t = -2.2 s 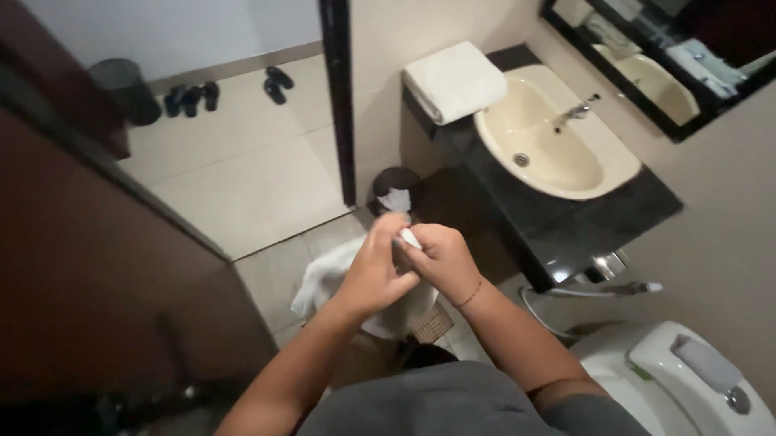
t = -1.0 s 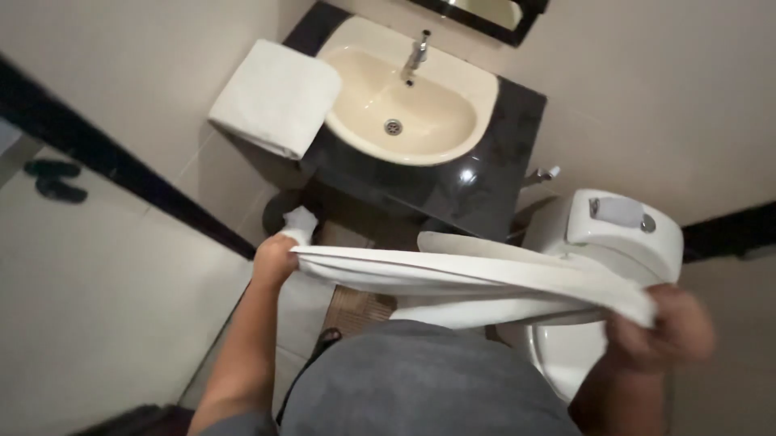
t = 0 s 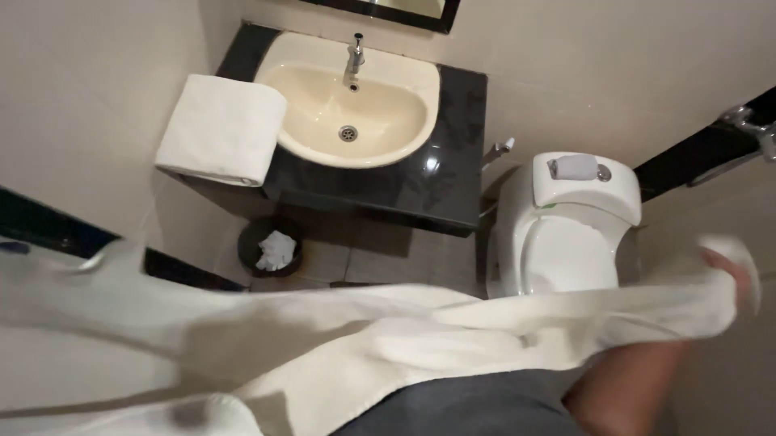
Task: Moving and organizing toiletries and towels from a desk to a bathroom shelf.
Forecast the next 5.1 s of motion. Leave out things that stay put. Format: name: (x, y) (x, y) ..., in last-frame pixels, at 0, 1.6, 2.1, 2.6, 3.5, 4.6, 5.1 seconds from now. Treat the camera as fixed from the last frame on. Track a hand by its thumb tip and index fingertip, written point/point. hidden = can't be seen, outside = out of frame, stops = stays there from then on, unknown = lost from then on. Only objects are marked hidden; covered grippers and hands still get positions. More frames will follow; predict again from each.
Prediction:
white towel: (364, 345) (364, 309) (286, 246) (362, 263) (420, 250) (426, 241) (405, 302)
left hand: (207, 308)/(221, 280) (270, 211)/(299, 200) unknown
right hand: (557, 291)/(548, 280) (484, 292)/(485, 289) (522, 285)/(523, 269) (666, 237)/(665, 245) (435, 257)/(442, 234) (561, 219)/(525, 211) (492, 313)/(484, 309)

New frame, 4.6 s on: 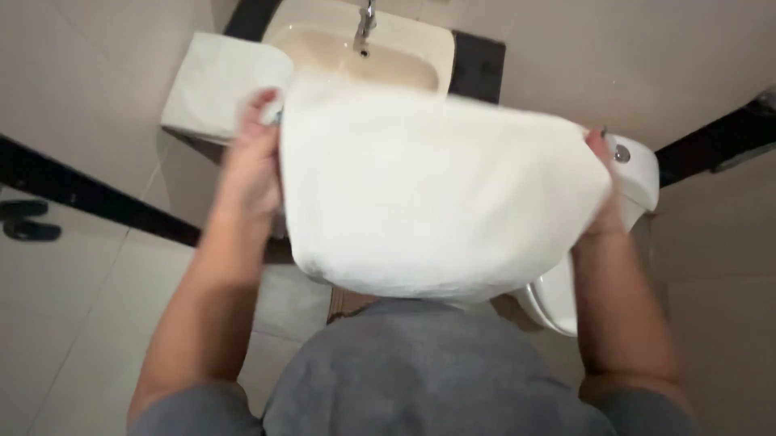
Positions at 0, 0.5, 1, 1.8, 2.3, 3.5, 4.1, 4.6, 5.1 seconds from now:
white towel: (430, 191) (407, 258) (430, 215) (433, 245) (393, 213) (208, 47) (242, 83) (260, 88) (258, 88)
left hand: (284, 132)/(294, 108) (333, 261)/(335, 252) (320, 210)/(329, 197) (320, 241)/(332, 228) (273, 224)/(283, 206) (45, 90)/outside (162, 89)/(151, 68) (186, 73)/(178, 53) (198, 98)/(173, 55)
right hand: (577, 175)/(539, 166) (495, 273)/(487, 269) (537, 227)/(531, 207) (556, 250)/(543, 235) (521, 223)/(517, 195) (369, 103)/(365, 72) (335, 90)/(351, 53) (332, 61)/(320, 65) (332, 47)/(334, 31)

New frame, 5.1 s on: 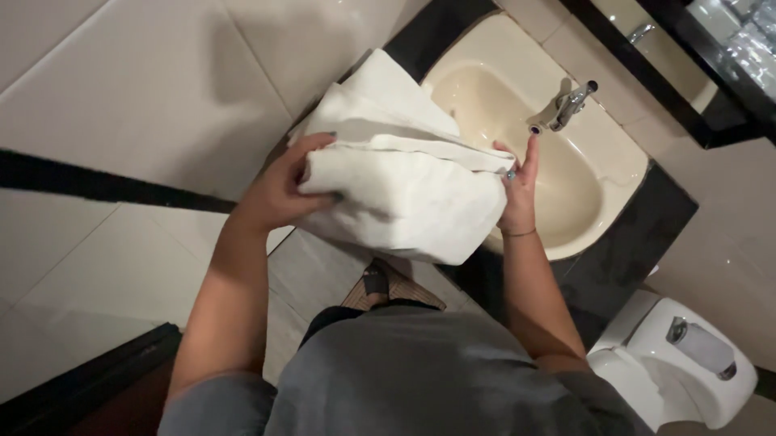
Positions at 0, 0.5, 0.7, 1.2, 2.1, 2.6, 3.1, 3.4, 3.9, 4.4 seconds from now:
white towel: (400, 194) (400, 214) (398, 211) (388, 190) (384, 214) (225, 261) outside outside outside outside
left hand: (335, 201)/(335, 144) (307, 234)/(306, 201) (324, 181)/(318, 145) (336, 118)/(332, 90) (288, 206)/(293, 176) (127, 324)/(92, 298) outside outside outside outside
right hand: (501, 172)/(511, 144) (485, 215)/(506, 188) (476, 208)/(511, 171) (470, 210)/(485, 176) (467, 232)/(474, 188) (327, 251)/(322, 212) (56, 276)/(22, 256) outside outside outside

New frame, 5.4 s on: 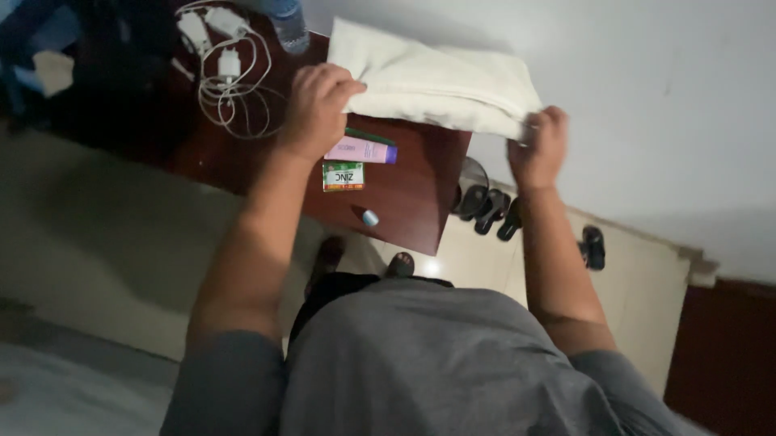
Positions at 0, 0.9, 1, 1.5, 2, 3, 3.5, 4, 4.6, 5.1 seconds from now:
white towel: (434, 85) (411, 99) stops
coral pink cosmetic tube: hidden (294, 131) (274, 142) (456, 203) outside outside outside outside outside outside
left hand: (342, 97)/(359, 89) (278, 168)/(283, 113) (256, 168)/(270, 126) (403, 228)/(439, 196) outside/(604, 383) outside outside outside outside outside
right hand: (512, 132)/(526, 119) (399, 192)/(410, 179) (391, 194)/(402, 179) (420, 235)/(430, 214) (559, 428)/(575, 412) outside outside outside outside outside

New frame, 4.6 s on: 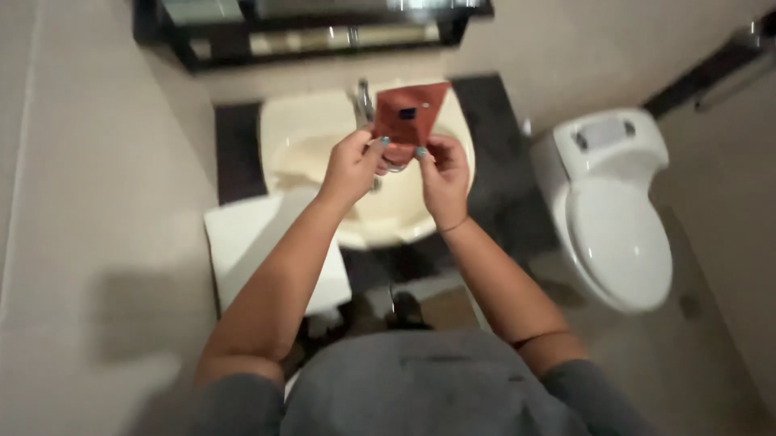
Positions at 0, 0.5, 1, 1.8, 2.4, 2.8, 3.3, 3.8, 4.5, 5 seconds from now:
coral pink cosmetic tube: (406, 124) outside outside outside hidden hidden hidden hidden hidden hidden
left hand: (383, 135)/(388, 128) outside outside (344, 170)/(316, 140) (289, 420)/(246, 404) outside outside outside outside unknown
right hand: (422, 145)/(430, 133) outside (364, 4)/outside (419, 139)/(405, 102) (351, 344)/(316, 294) outside outside outside outside outside

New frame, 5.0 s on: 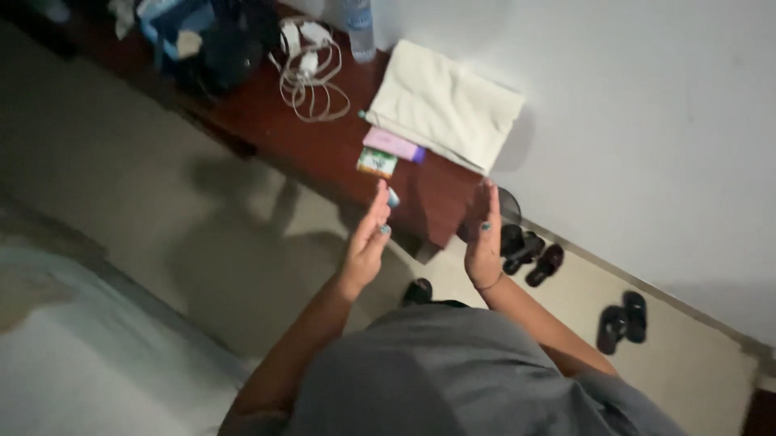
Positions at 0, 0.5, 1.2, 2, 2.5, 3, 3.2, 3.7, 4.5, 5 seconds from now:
green and white Zinc sachet: (377, 162) (377, 162) (383, 169) (379, 183) (465, 261) outside outside outside outside outside
left hand: (386, 229)/(382, 193) (361, 129)/(374, 103) (364, 176)/(379, 168) (384, 173)/(397, 167) (443, 250)/(442, 244) outside outside outside outside outside
right hand: (486, 226)/(493, 186) (443, 159)/(463, 134) (401, 203)/(434, 197) (383, 198)/(411, 189) (467, 313)/(494, 308) outside outside outside outside outside

